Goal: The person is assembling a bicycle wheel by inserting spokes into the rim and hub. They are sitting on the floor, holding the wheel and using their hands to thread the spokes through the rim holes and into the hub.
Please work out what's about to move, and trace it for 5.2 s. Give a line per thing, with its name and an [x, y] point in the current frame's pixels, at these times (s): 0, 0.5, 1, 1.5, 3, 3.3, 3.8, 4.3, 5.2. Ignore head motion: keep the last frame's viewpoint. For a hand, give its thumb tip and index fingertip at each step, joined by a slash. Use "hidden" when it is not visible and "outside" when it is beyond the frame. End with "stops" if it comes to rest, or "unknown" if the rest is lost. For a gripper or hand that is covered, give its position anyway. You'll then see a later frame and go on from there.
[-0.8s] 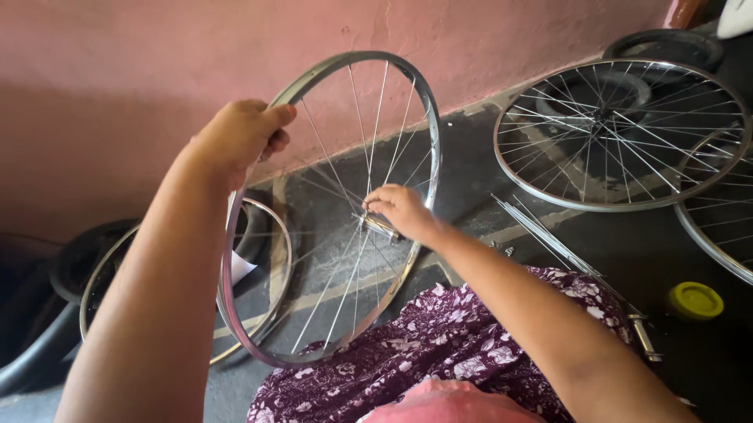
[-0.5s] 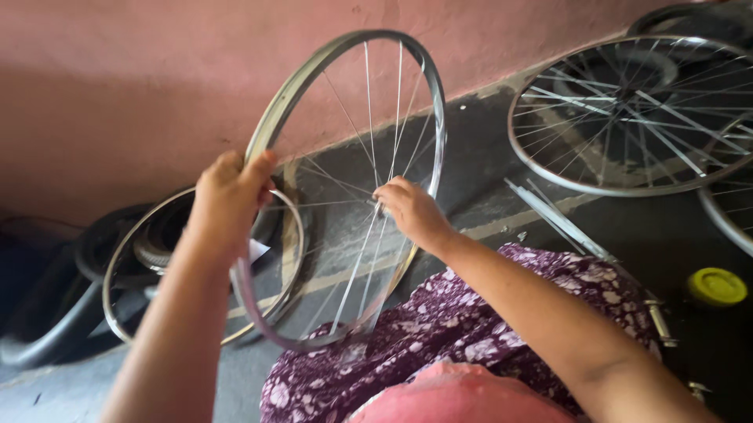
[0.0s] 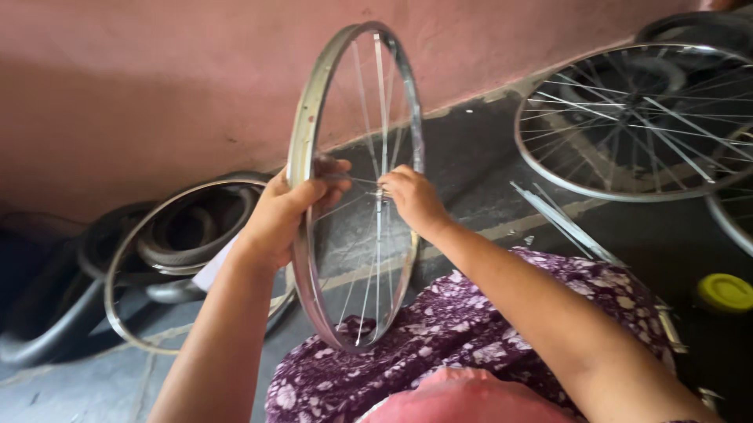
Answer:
partly spoked silver bicycle wheel: [367, 192] [361, 187] [355, 178] [341, 184] [341, 186] [341, 187] [327, 197] [337, 191] [358, 171]
left hand: [318, 183]/[331, 162] [307, 254]/[313, 213] [307, 269]/[301, 226] [267, 261]/[285, 254] [271, 271]/[283, 265] [266, 263]/[276, 260] [251, 253]/[258, 255] [264, 254]/[280, 259] [316, 268]/[302, 231]
right hand: [387, 187]/[380, 181] [473, 218]/[468, 203] [535, 248]/[535, 248] [512, 235]/[515, 240] [524, 228]/[519, 225] [548, 206]/[543, 199] [566, 277]/[553, 260] [554, 265]/[547, 251] [509, 208]/[504, 206]

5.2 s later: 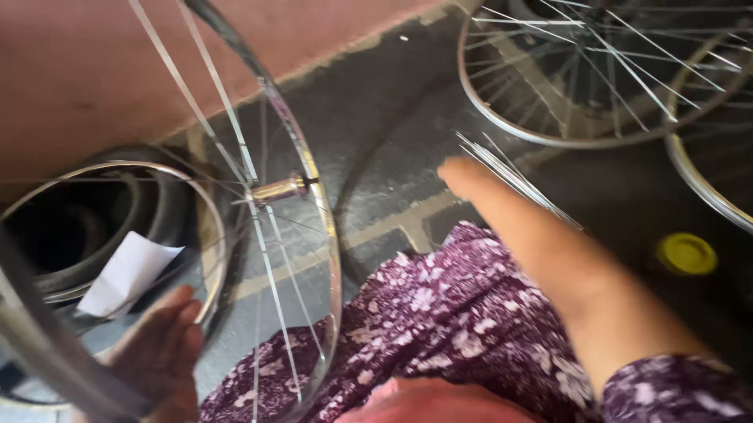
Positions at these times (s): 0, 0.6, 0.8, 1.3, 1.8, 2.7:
partly spoked silver bicycle wheel: [235, 192] [195, 203] [195, 203] [190, 227] [234, 295] [259, 273]
left hand: [181, 377]/[155, 309] [168, 395]/[150, 296] [172, 394]/[159, 290] [248, 326]/[240, 307] [352, 399]/[355, 374] [349, 366]/[362, 355]
right hand: [456, 179]/[450, 175] [440, 197]/[440, 197] [438, 193]/[437, 192] [384, 299]/[377, 294] outside outside

